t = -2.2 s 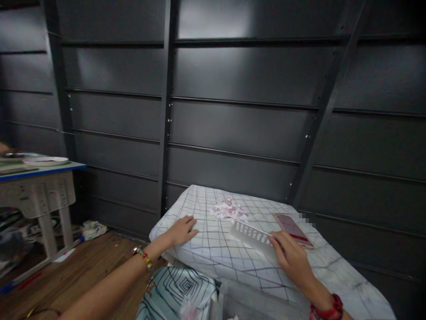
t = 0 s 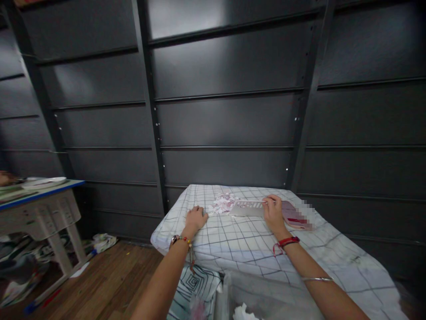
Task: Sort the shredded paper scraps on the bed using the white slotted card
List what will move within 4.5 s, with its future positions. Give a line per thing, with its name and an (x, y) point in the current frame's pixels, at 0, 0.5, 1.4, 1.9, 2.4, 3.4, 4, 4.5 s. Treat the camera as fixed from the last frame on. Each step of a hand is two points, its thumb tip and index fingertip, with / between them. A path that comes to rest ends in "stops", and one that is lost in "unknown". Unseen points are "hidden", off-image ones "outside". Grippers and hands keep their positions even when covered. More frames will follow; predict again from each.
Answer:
white slotted card: (251, 208) (252, 208) (255, 206) (253, 209) (253, 209) (251, 213) (248, 227) (239, 233)
left hand: (206, 213)/(203, 211) (206, 213)/(203, 211) (205, 213)/(203, 211) (205, 213)/(203, 211) (205, 213)/(203, 211) (200, 209)/(200, 206) (187, 225)/(188, 218) (185, 227)/(186, 219)
right hand: (263, 203)/(261, 200) (265, 203)/(261, 201) (268, 202)/(264, 198) (266, 202)/(262, 200) (266, 202)/(263, 199) (264, 205)/(261, 204) (264, 224)/(260, 222) (256, 234)/(251, 232)

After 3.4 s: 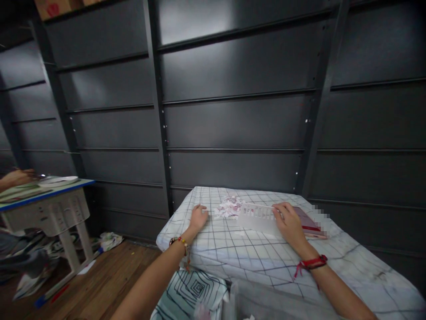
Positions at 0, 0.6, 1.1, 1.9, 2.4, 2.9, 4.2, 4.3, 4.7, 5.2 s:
white slotted card: (260, 218) (258, 233) (248, 239) (254, 229) (265, 224) (241, 206) (236, 215) (236, 215) (237, 213) (238, 212)
left hand: (206, 212)/(206, 208) (193, 228)/(193, 220) (191, 229)/(191, 222) (218, 239)/(219, 230) (219, 232)/(218, 226) (210, 218)/(209, 216) stops
right hand: (273, 210)/(270, 208) (275, 231)/(270, 228) (267, 241)/(261, 239) (266, 214)/(264, 219) (279, 211)/(277, 213) (253, 202)/(248, 201) (250, 210)/(245, 209) (251, 210)/(246, 209) (252, 209)/(248, 207) (255, 207)/(251, 206)

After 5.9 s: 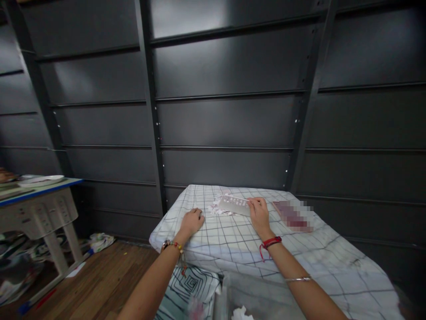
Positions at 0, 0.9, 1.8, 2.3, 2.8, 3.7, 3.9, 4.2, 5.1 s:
white slotted card: (236, 205) (243, 205) (243, 207) (242, 206) (242, 206) (240, 214) (239, 213) (245, 218) (242, 222)
right hand: (249, 202)/(246, 200) (257, 201)/(254, 199) (255, 202)/(253, 200) (255, 202)/(252, 201) (254, 202)/(251, 201) (254, 205)/(252, 205) (254, 204)/(252, 204) (255, 206)/(253, 206) (257, 211)/(253, 210)

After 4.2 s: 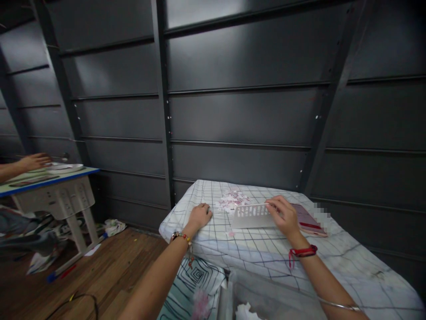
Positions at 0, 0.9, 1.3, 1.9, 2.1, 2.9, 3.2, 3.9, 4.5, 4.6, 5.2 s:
white slotted card: (255, 216) (252, 220) (253, 217) (247, 209) (243, 209) (246, 211) (242, 211) (252, 214) (255, 221) (254, 221) (245, 212)
right hand: (267, 205)/(264, 205) (268, 211)/(264, 209) (269, 209)/(264, 207) (261, 203)/(257, 200) (257, 202)/(252, 200) (259, 203)/(255, 201) (255, 203)/(250, 201) (268, 206)/(265, 204) (275, 213)/(271, 212) (273, 214)/(269, 211) (259, 206)/(255, 203)

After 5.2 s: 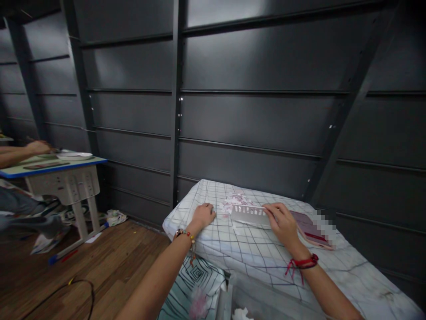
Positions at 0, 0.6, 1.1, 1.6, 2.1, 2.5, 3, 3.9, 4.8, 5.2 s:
white slotted card: (251, 215) (251, 218) (258, 223) (242, 215) (247, 217) (260, 221) (264, 226) (265, 215) (271, 215) (273, 218)
right hand: (266, 210)/(262, 207) (267, 213)/(262, 210) (275, 218)/(271, 216) (256, 211)/(250, 209) (264, 211)/(259, 209) (280, 217)/(275, 215) (283, 222)/(280, 221) (283, 212)/(280, 209) (286, 210)/(283, 209) (289, 212)/(287, 212)

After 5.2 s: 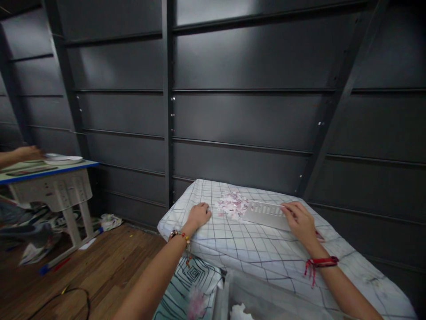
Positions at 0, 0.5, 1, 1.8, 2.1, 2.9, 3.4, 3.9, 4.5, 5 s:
white slotted card: (267, 214) (269, 215) (249, 212) (237, 208) (244, 212) (247, 216) (249, 214) (248, 215) (247, 220) (242, 223)
right hand: (282, 208)/(280, 208) (284, 209)/(281, 208) (263, 207)/(260, 204) (249, 204)/(245, 202) (260, 206)/(257, 205) (264, 210)/(260, 208) (264, 211)/(259, 208) (263, 211)/(258, 209) (263, 215)/(259, 213) (260, 221)/(256, 219)

